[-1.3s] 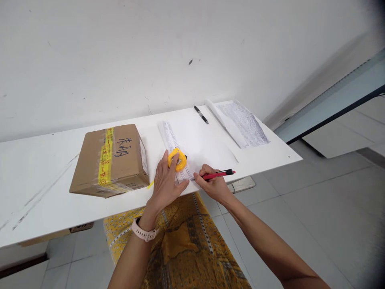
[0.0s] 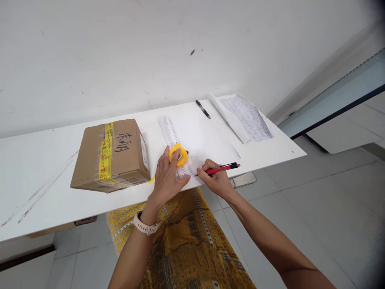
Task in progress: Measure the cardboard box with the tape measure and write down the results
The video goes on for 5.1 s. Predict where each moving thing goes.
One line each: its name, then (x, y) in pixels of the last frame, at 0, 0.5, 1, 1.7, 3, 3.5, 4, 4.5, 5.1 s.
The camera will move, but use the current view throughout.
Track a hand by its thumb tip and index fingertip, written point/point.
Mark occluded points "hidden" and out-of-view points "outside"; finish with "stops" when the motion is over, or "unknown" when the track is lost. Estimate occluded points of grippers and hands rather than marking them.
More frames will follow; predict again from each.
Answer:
yellow tape measure: (178, 156) (178, 155) (178, 154) (178, 154) (176, 156) (184, 181) outside (118, 274) (116, 264)
red pen: (220, 169) (220, 168) (222, 168) (222, 168) (204, 150) (180, 162) stops
left hand: (187, 176)/(179, 150) (187, 176)/(179, 150) (186, 175)/(179, 149) (187, 175)/(180, 149) (184, 172)/(177, 150) (190, 194)/(173, 170) outside/(113, 229) outside/(107, 232) outside/(109, 215)
right hand: (197, 169)/(206, 175) (197, 169)/(207, 175) (198, 168)/(208, 173) (197, 169)/(207, 173) (210, 144)/(199, 140) (193, 158)/(183, 156) (88, 150)/(115, 151) (96, 130)/(108, 132) (98, 128)/(111, 133)

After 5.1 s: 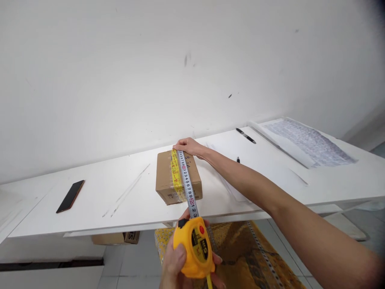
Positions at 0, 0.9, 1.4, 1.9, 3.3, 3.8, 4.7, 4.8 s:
cardboard box with yellow tape: (177, 177) (177, 177) (177, 177) (177, 177) (177, 177) (183, 182) (191, 181) (191, 181)
yellow tape measure: (194, 247) (133, 223) (121, 182) (138, 180) (157, 258) (152, 220) (184, 222) (183, 221)
left hand: (183, 244)/(186, 207) (126, 223)/(150, 204) (118, 171)/(134, 171) (133, 171)/(148, 171) (147, 279)/(162, 225) (148, 227)/(154, 200) (175, 221)/(187, 199) (175, 221)/(188, 199)
right hand: (172, 148)/(178, 152) (214, 146)/(202, 144) (195, 169)/(195, 174) (187, 168)/(177, 165) (210, 182)/(199, 173) (195, 175)/(195, 161) (205, 160)/(188, 152) (206, 161)/(186, 156)

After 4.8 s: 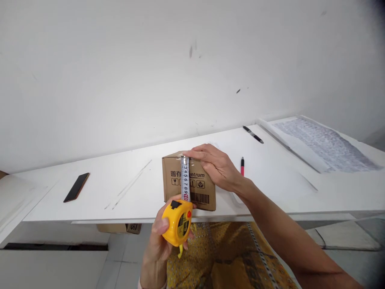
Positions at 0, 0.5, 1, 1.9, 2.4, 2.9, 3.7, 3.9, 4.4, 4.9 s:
cardboard box with yellow tape: (189, 181) (188, 178) (189, 178) (188, 178) (177, 172) (182, 174) (162, 158) (159, 157) stops
yellow tape measure: (177, 222) (181, 219) (185, 229) (183, 228) (200, 247) (219, 268) (190, 178) (192, 177) (187, 177) (187, 177)
red pen: (242, 168) (242, 168) (242, 168) (242, 168) (242, 168) (242, 168) (245, 171) (252, 156) (283, 130) (235, 136)
white paper sheets with a column of writing: (262, 169) (262, 169) (262, 169) (262, 169) (262, 169) (262, 169) (262, 169) (262, 169) (255, 166) (252, 166)
left hand: (169, 221)/(184, 199) (176, 218)/(187, 195) (187, 241)/(186, 205) (181, 233)/(188, 207) unknown
right hand: (205, 161)/(183, 156) (192, 160)/(185, 158) (196, 157)/(186, 157) (196, 156)/(185, 156) (176, 202)/(170, 199) (239, 213)/(232, 221) (240, 159)/(236, 159) (248, 146)/(241, 147) (259, 126)/(259, 131) (228, 139)/(225, 136)

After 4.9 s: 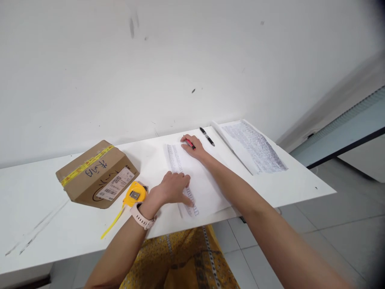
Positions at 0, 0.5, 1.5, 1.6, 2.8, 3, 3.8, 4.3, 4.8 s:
red pen: (189, 144) (197, 149) (191, 143) stops
white paper sheets with a column of writing: (200, 180) (212, 203) (213, 207) stops
left hand: (194, 207)/(187, 190) (202, 185)/(188, 162) (200, 184)/(186, 164) (199, 182)/(186, 165) (193, 191)/(183, 164) (194, 185)/(184, 165) unknown
right hand: (183, 147)/(181, 144) (188, 146)/(184, 145) (181, 151)/(185, 153) stops

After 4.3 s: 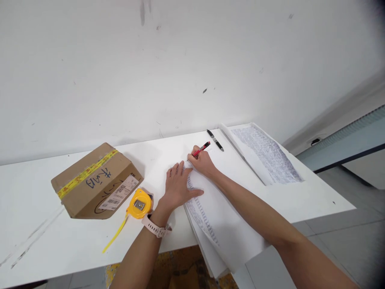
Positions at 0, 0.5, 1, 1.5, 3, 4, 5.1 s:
yellow tape measure: (140, 204) (140, 204) (140, 204) (140, 204) (10, 261) outside outside
red pen: (202, 149) (202, 148) (202, 148) (208, 148) hidden outside outside
left hand: (203, 192)/(191, 170) (202, 193)/(191, 171) (202, 192)/(191, 170) (203, 192)/(193, 171) outside/(6, 227) outside outside
right hand: (190, 156)/(195, 157) (190, 155)/(195, 156) (190, 155)/(196, 156) (194, 150)/(197, 152) (120, 152)/(126, 162) (112, 183)/(133, 186) (131, 177)/(141, 184)

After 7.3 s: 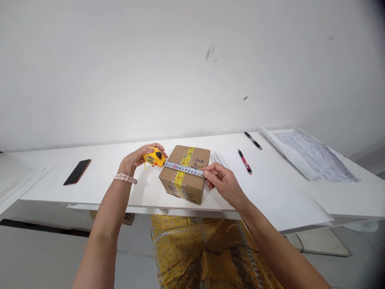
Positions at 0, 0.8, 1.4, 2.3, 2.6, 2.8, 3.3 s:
cardboard box with yellow tape: (185, 174) (185, 174) (185, 174) (196, 174) (199, 172) (199, 171) (198, 163)
yellow tape measure: (155, 157) (159, 158) (160, 225) (160, 208) (188, 207) (192, 202) (205, 218)
left hand: (155, 151)/(163, 152) (161, 157)/(169, 152) (163, 236)/(177, 206) (151, 200)/(161, 188) (181, 199)/(189, 185) (186, 190)/(196, 182) (205, 210)/(201, 190)
right hand: (203, 171)/(203, 174) (205, 172)/(201, 173) (213, 189)/(203, 188) (213, 167)/(209, 151) (213, 165)/(209, 155) (213, 162)/(207, 152) (212, 145)/(198, 140)

